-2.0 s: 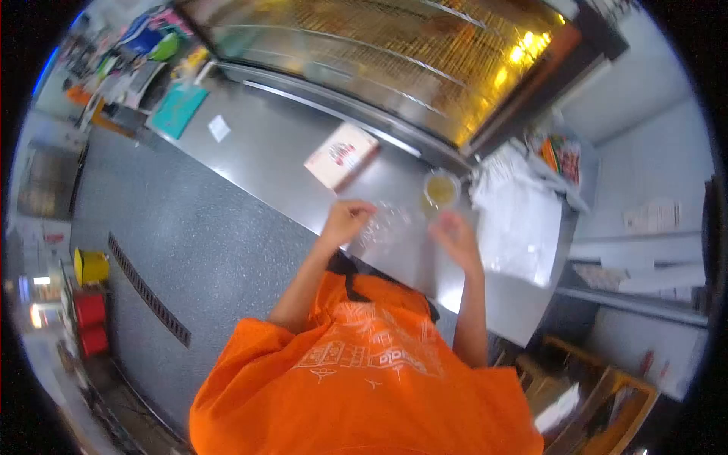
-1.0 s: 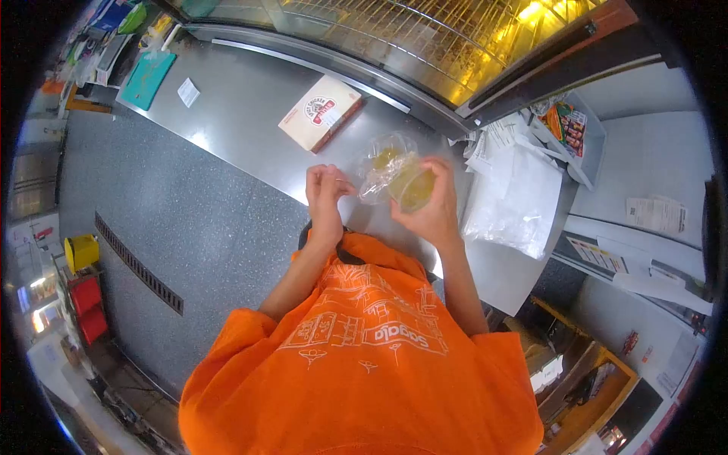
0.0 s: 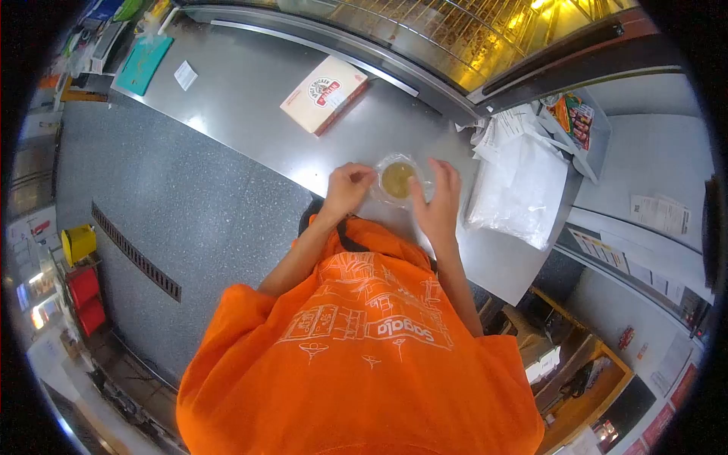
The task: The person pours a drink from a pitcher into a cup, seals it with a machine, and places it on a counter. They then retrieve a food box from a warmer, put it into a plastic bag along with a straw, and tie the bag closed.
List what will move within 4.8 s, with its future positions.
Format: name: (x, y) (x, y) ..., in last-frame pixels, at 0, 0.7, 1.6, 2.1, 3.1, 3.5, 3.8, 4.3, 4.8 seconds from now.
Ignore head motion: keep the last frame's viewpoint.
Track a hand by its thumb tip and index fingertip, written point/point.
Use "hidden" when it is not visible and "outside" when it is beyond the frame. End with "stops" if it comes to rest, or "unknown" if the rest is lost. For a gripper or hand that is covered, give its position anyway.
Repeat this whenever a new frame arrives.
small clear plastic cup bag: (394, 182) (401, 182) (405, 182) (398, 180) (407, 178) (408, 180) (408, 179) (403, 180) (410, 181)
left hand: (371, 173)/(370, 171) (369, 167)/(373, 172) (394, 182)/(400, 151) (395, 161)/(403, 144) (399, 173)/(401, 161) (401, 182)/(398, 171) (398, 178)/(396, 168) (392, 173)/(404, 168) (385, 158)/(382, 156)
right hand: (410, 181)/(432, 157) (436, 188)/(438, 187) (432, 205)/(433, 208) (415, 170)/(408, 157) (411, 176)/(409, 170) (406, 181)/(399, 175) (417, 177)/(410, 173) (407, 186)/(403, 177) (438, 207)/(434, 200)

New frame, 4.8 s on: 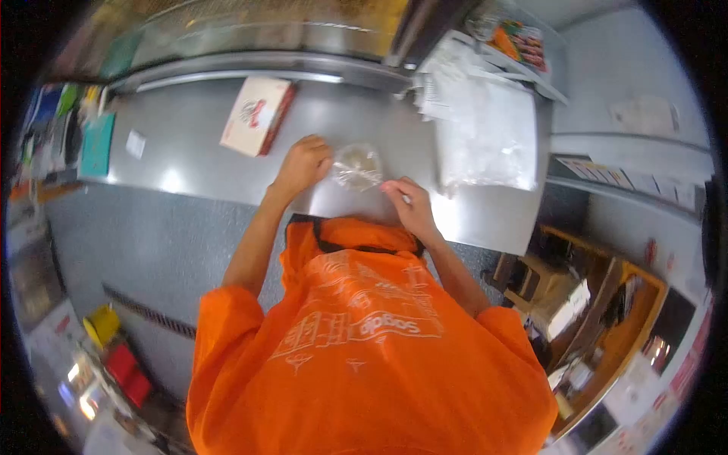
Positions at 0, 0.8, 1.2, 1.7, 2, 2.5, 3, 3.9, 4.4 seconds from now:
large clear plastic carrier bag: hidden (496, 137) (496, 137) (497, 137) (494, 143) (564, 280) (518, 267) (181, 269) (158, 261)
left hand: (326, 156)/(323, 155) (292, 173)/(293, 161) (289, 174)/(290, 162) (279, 181)/(279, 169) (273, 188)/(273, 176) (464, 224)/(486, 174) (448, 207)/(481, 237) (170, 287)/(174, 282) (177, 287)/(178, 279)
right hand: (396, 185)/(389, 179) (484, 157)/(492, 148) (486, 160)/(493, 155) (490, 159)/(491, 157) (508, 160)/(507, 159) (661, 246)/(653, 235) (595, 264)/(592, 242) (190, 236)/(192, 212) (181, 291)/(179, 283)

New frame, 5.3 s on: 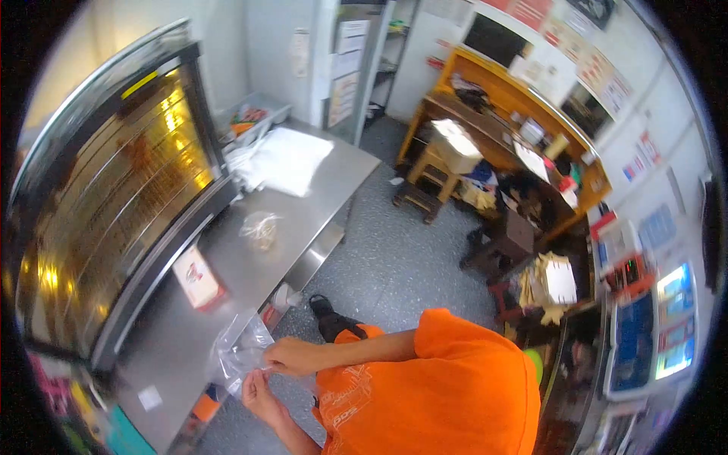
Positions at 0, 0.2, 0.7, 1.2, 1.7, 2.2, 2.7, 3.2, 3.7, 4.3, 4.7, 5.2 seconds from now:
red and white food box: (199, 279) (199, 279) (199, 279) (199, 279) (199, 279) (199, 279) (199, 279) (199, 279) (198, 277) (197, 275) (203, 274) (223, 314)
large clear plastic carrier bag: (242, 353) (270, 335) (276, 339) (265, 356) (254, 374) (225, 389) (249, 383) (244, 402) hidden (307, 442) outside (112, 334)
left hand: (256, 370)/(254, 368) (260, 351)/(261, 351) (261, 365)/(264, 364) (244, 374)/(246, 369) (244, 405)/(241, 409) (214, 431)/(223, 422) (251, 447)/(256, 442) (252, 442)/(247, 442) unknown
right hand: (273, 368)/(276, 360) (283, 349)/(290, 345) (272, 359)/(277, 353) (265, 345)/(271, 345) (265, 341)/(263, 341) (226, 332)/(227, 339) (235, 309)/(239, 312) (224, 365)/(206, 352) (120, 450)/(88, 433) (192, 300)/(194, 278) (202, 297)/(182, 264) (208, 292)/(167, 294)

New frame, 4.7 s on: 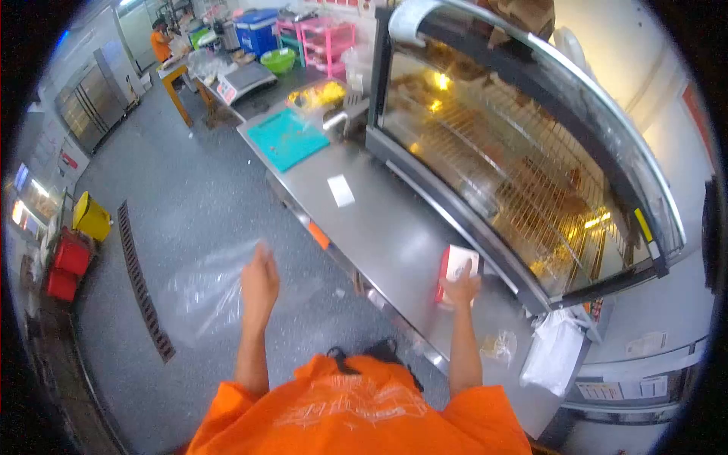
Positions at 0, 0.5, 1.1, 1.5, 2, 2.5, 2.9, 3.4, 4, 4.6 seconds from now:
red and white food box: (458, 273) (434, 319) (456, 314) (424, 288) (398, 269) stops
large clear plastic carrier bag: (216, 290) (424, 212) (498, 250) (431, 233) (411, 229) (425, 264) (497, 279) (562, 293) stops
crumpled clear packet of straws: hidden hidden hidden hidden hidden hidden (596, 282) (603, 288) (611, 294) (620, 292)
left hand: (271, 255)/(264, 246) (484, 242)/(483, 226) (513, 226)/(516, 222) (414, 188)/(426, 193) (385, 185)/(395, 195) (387, 178)/(388, 185) (514, 243)/(508, 232) (591, 340)/(595, 334) (587, 326)/(588, 318) (578, 330)/(580, 323)
right hand: (441, 278)/(472, 257) (467, 328)/(464, 276) (470, 283)/(480, 236) (430, 294)/(420, 254) (430, 268)/(434, 245) (572, 304)/(574, 302) (589, 318)/(588, 319) (577, 312)/(570, 315) (594, 312)/(589, 311) (592, 268)/(596, 268)

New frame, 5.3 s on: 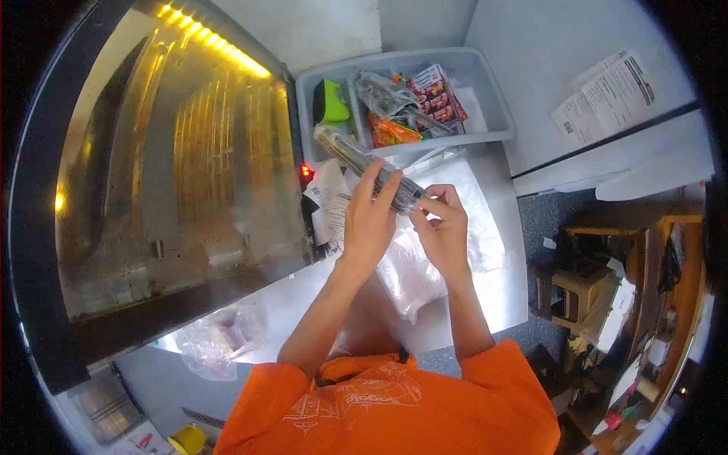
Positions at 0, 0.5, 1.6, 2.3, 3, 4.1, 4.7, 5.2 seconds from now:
long full pack of black straws: (370, 168) (376, 153) (338, 134) stops
single black straw: hidden hidden (362, 285) (344, 282) (376, 255) (416, 264) (417, 261) (422, 185)
thin clear plastic glove: hidden hidden (465, 101) (470, 99) (483, 132) (448, 264) (452, 267) (524, 221)
thin clear plastic glove: hidden hidden hidden hidden hidden hidden (439, 259) (440, 139)
left hand: (388, 202)/(398, 170) (398, 205)/(407, 183) (386, 269)/(391, 281) (362, 269)/(375, 277) (409, 253)/(408, 244) (451, 241)/(449, 245) (454, 249)/(454, 250) (423, 127)/(423, 115)
right hand: (415, 207)/(415, 197) (409, 214)/(408, 208) (468, 100)/(467, 99) (463, 101)/(470, 103) (512, 141)/(504, 135) (459, 264)/(467, 252) (470, 252)/(465, 250) (546, 254)/(545, 242)

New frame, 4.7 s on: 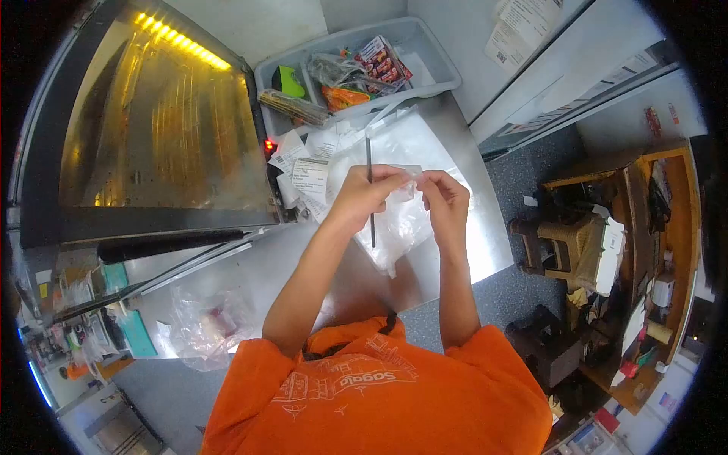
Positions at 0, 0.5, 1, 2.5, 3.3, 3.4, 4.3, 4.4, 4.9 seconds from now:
sealed plastic cup of yellow drink: hidden hidden (301, 304) (301, 304) (301, 304) (301, 304) (301, 304) (299, 303) (123, 395)
small clear plastic cup bag: hidden hidden (301, 304) (301, 304) (301, 304) (301, 304) (301, 304) (302, 303) (123, 400)
large clear plastic carrier bag: (208, 326) (208, 326) (208, 326) (191, 354) (159, 388) (162, 387) (161, 382) (158, 382) (159, 387)
single black straw: (371, 191) (366, 126) (397, 214) (177, 346) (192, 359) (207, 353) hidden hidden hidden
thin clear plastic glove: (407, 193) (478, 151) (416, 223) (181, 351) (199, 365) (215, 360) hidden hidden hidden
thin clear plastic glove: (392, 188) (375, 83) hidden hidden hidden hidden hidden hidden hidden
left hand: (403, 172)/(406, 178) (356, 75)/(358, 68) (402, 200)/(414, 205) (171, 390)/(171, 391) (152, 416)/(152, 416) (157, 419)/(157, 418) (153, 414)/(155, 409) (151, 415)/(152, 409) (152, 414)/(148, 412)
right hand: (422, 176)/(418, 176) (509, 179)/(504, 168) (423, 229)/(407, 217) (177, 349)/(177, 343) (197, 366)/(198, 361) (211, 359)/(212, 354) (256, 301)/(245, 265) (297, 303)/(288, 264) (134, 402)/(109, 383)

